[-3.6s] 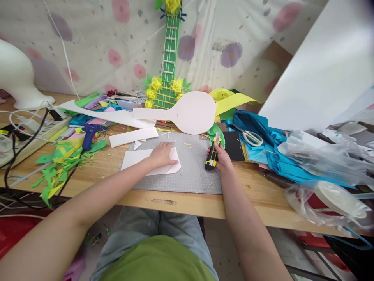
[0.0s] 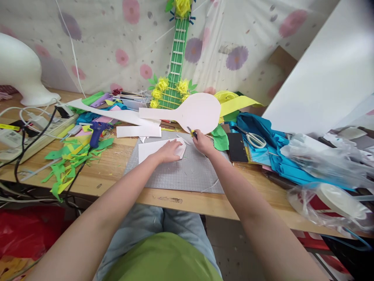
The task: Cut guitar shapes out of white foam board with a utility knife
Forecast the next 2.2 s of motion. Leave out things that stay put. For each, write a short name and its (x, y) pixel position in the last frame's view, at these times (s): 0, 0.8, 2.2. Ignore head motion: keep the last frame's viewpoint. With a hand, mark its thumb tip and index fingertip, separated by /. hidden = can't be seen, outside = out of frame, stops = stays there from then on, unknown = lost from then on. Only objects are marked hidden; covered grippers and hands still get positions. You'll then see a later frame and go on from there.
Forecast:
yellow and black utility knife: (195, 136) (192, 147) (191, 152)
left hand: (178, 157)/(182, 145) (174, 149)/(171, 141) (171, 147)/(167, 140)
right hand: (194, 138)/(194, 132) (188, 147)/(184, 142) (188, 153)/(185, 146)

